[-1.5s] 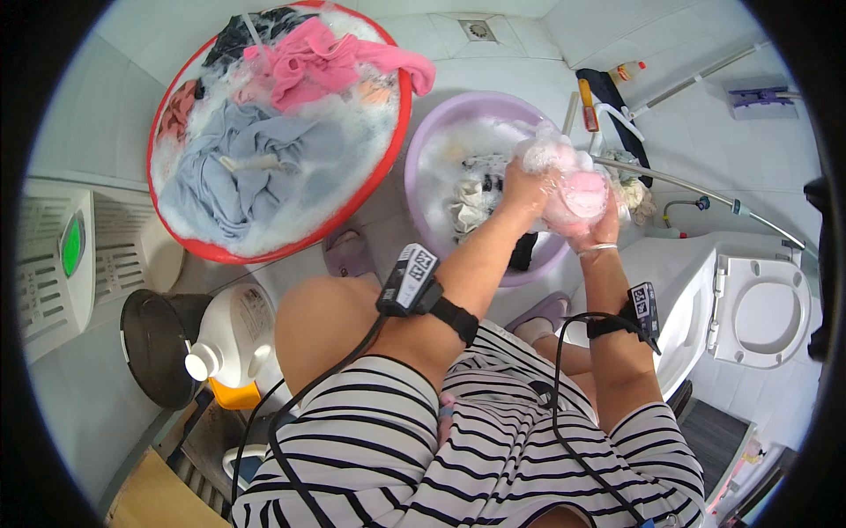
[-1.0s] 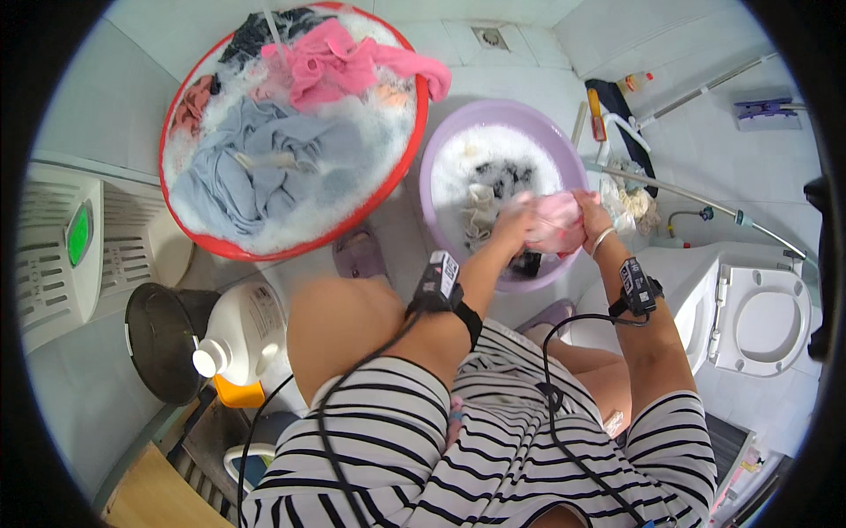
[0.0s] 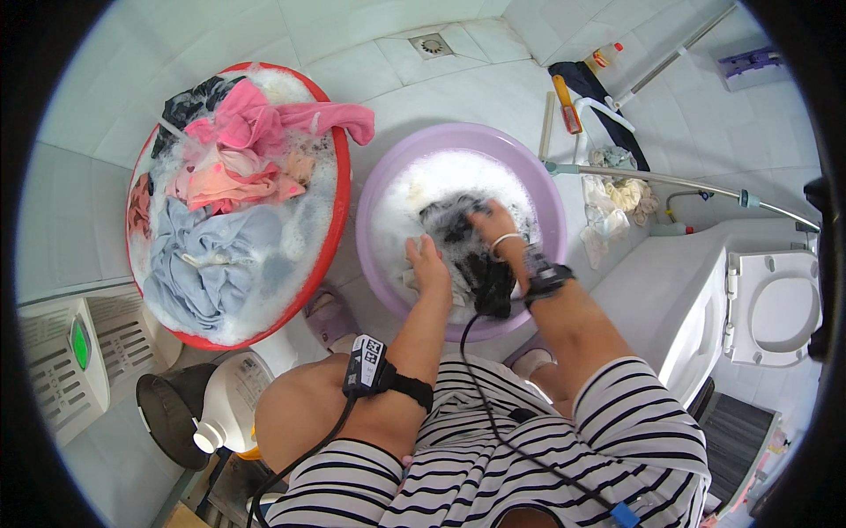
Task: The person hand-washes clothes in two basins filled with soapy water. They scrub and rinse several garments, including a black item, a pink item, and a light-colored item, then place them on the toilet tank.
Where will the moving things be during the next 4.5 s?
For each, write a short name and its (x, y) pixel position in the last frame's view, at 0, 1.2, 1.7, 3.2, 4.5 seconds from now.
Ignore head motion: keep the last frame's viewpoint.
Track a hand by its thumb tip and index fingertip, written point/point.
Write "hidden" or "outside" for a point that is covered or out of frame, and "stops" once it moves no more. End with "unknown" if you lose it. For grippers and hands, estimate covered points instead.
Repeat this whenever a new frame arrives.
black garment with red-white striped cuffs: (476, 257) (504, 247) (496, 232) (470, 236) (477, 216)
left hand: (424, 237)/(414, 241) (479, 241)/(468, 241) (454, 229)/(470, 249) (460, 224)/(457, 232) (424, 196)/(429, 209)
right hand: (467, 215)/(486, 200) (483, 241)/(485, 203) (508, 211)/(507, 200) (475, 228)/(477, 217) (485, 199)/(495, 186)

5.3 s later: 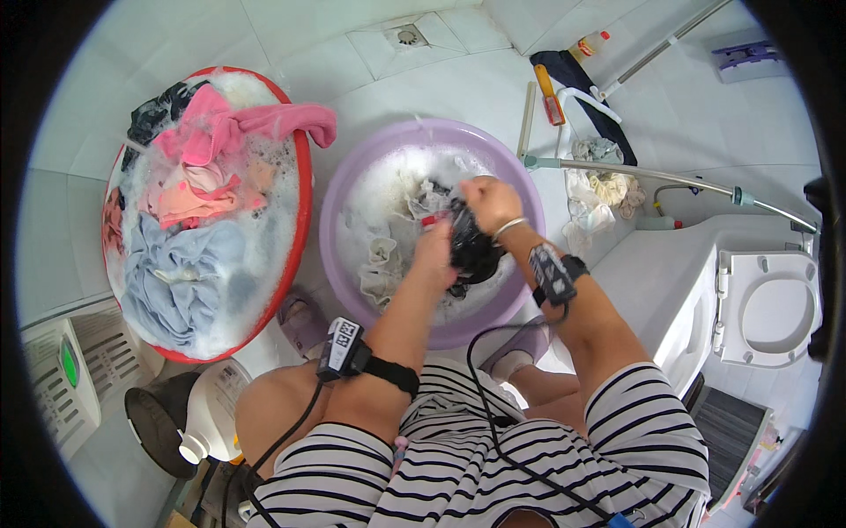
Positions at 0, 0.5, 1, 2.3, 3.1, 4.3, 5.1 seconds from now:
black garment with red-white striped cuffs: (469, 240) (499, 221) (476, 229) (456, 243) (430, 189) (431, 202) (476, 226)
left hand: (448, 215)/(463, 216) (449, 207)/(496, 203) (484, 212)/(494, 225) (451, 214)/(472, 213) (402, 199)/(389, 210) (399, 195)/(403, 197) (463, 204)/(465, 206)
right hand: (462, 184)/(468, 193) (535, 213)/(536, 210) (500, 215)/(504, 215) (438, 274)/(448, 259) (445, 235)/(447, 217) (463, 238)/(459, 216) (491, 187)/(492, 203)

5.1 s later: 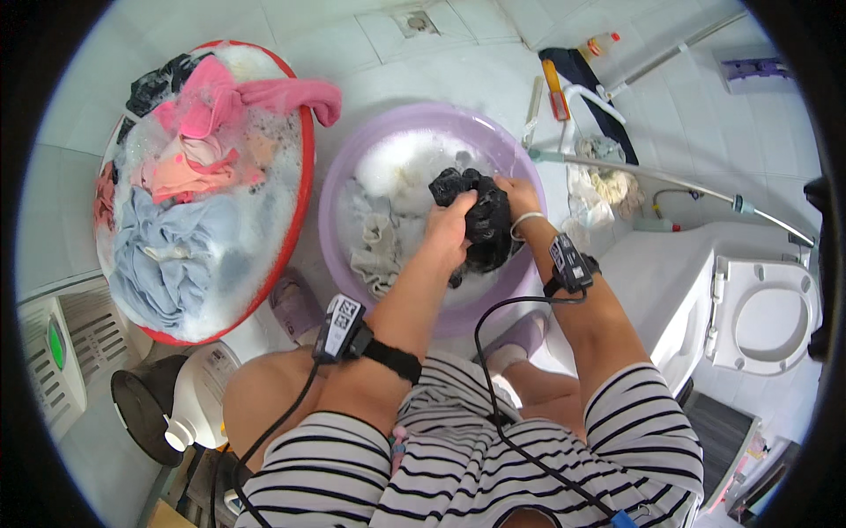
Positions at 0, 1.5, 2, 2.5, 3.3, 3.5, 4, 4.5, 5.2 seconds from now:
black garment with red-white striped cuffs: (478, 214) (457, 179) (456, 207) (465, 186) (460, 178) (518, 163) (461, 177) (463, 181) (532, 205)
left hand: (467, 191)/(468, 193) (424, 155)/(468, 158) (459, 178)/(479, 182) (470, 189)/(456, 181) (468, 177)/(492, 175) (476, 167)/(516, 191) (418, 203)/(415, 205) (428, 198)/(425, 206) (490, 183)/(511, 184)
right hand: (495, 176)/(494, 192) (471, 215)/(490, 167) (434, 255)/(444, 209) (512, 178)/(518, 182) (484, 200)/(493, 174) (560, 185)/(565, 152) (475, 239)/(460, 191) (491, 205)/(475, 200) (666, 194)/(666, 176)

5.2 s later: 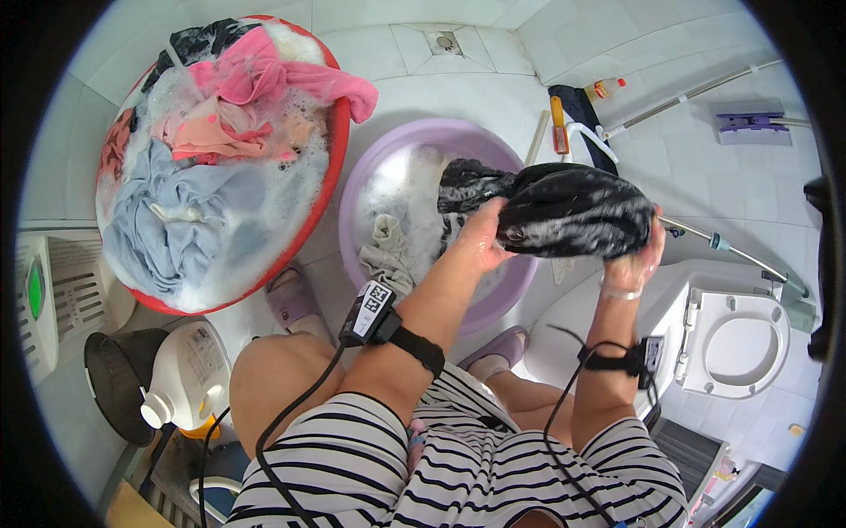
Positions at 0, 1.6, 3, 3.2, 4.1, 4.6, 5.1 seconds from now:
black garment with red-white striped cuffs: (562, 211) (512, 258) (198, 131) stops
purple basin: (439, 224) (439, 224) (442, 223) (457, 212) (459, 201) (477, 210) (483, 219)
white toilet lid and seat: (735, 345) (735, 345) (735, 345) (735, 345) (736, 358) (669, 382) (664, 357)
left hand: (503, 199)/(520, 202) (513, 225)/(514, 211) (379, 260)/(383, 263) (399, 252)/(400, 257) (395, 253)/(402, 257) (400, 232)/(389, 235) (351, 248)/(338, 235)
right hand: (655, 223)/(656, 208) (524, 230)/(497, 235) (617, 304)/(615, 298) (700, 313)/(701, 307) (755, 318)/(757, 307) (656, 382)/(671, 356) (629, 359)/(644, 348)

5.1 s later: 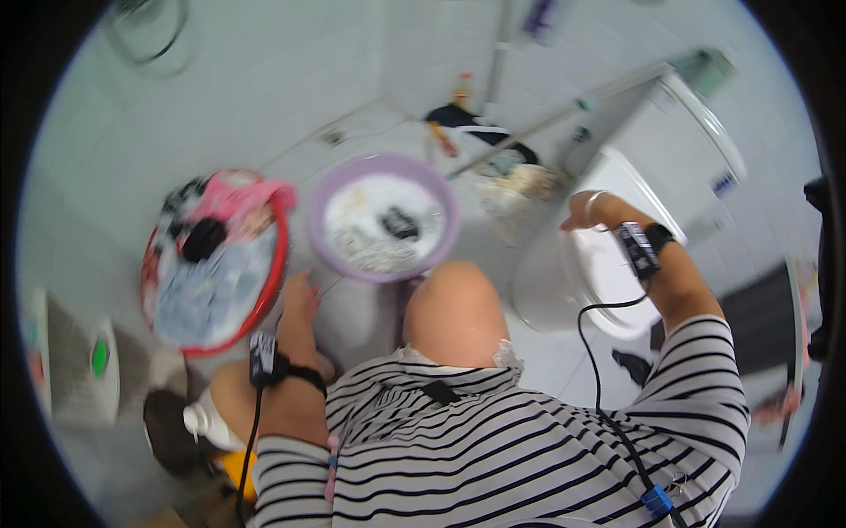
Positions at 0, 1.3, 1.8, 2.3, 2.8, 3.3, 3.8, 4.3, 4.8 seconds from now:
black garment with red-white striped cuffs: (202, 240) (202, 240) (202, 240) (202, 240) (207, 231) (210, 243) stops
purple basin: (383, 218) (394, 175) (372, 165) stops
bright pink garment: (238, 198) (238, 198) (238, 198) (238, 198) (219, 201) (234, 200) stops
left hand: (305, 270)/(302, 273) (380, 216)/(380, 224) (272, 288)/(266, 289) (227, 293)/(218, 284) (220, 246)/(205, 229) (232, 268)/(212, 248) (234, 273)/(221, 254) stops
right hand: (556, 234)/(573, 220) (461, 193)/(461, 202) (338, 184)/(336, 176) (266, 248)/(260, 235) (234, 222)/(223, 203) (181, 110)/(179, 98) unknown

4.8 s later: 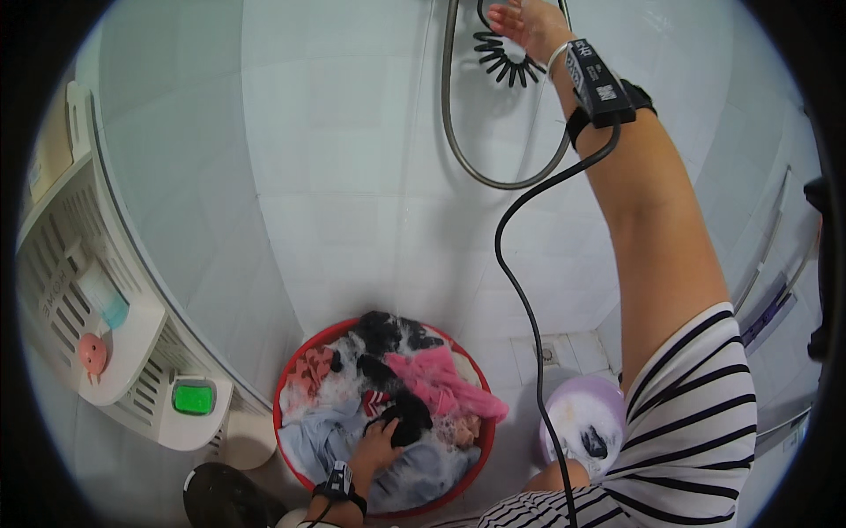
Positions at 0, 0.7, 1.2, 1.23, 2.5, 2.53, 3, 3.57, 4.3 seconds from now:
bright pink garment: (443, 381) (438, 379) (438, 375) (440, 370) (416, 399) (415, 396) (419, 398) (423, 411) (423, 411)
dark gray garment: (393, 333) (393, 333) (393, 333) (393, 333) (393, 333) (393, 333) (393, 333) (400, 342) (396, 360)
left hand: (401, 449)/(394, 418) (403, 444)/(394, 420) (422, 403)/(405, 374) (428, 399)/(410, 369) (395, 379)/(410, 383) (394, 377)/(411, 382) (413, 387)/(412, 377) (426, 442)/(413, 435) (392, 349)/(385, 355)
right hand: outside/(492, 6) (455, 425)/(453, 395) (457, 343)/(456, 346) (462, 333)/(461, 336) (427, 397)/(428, 397) (426, 395)/(427, 395) (432, 380)/(434, 376) (413, 362)/(415, 346) (408, 367)/(417, 365)

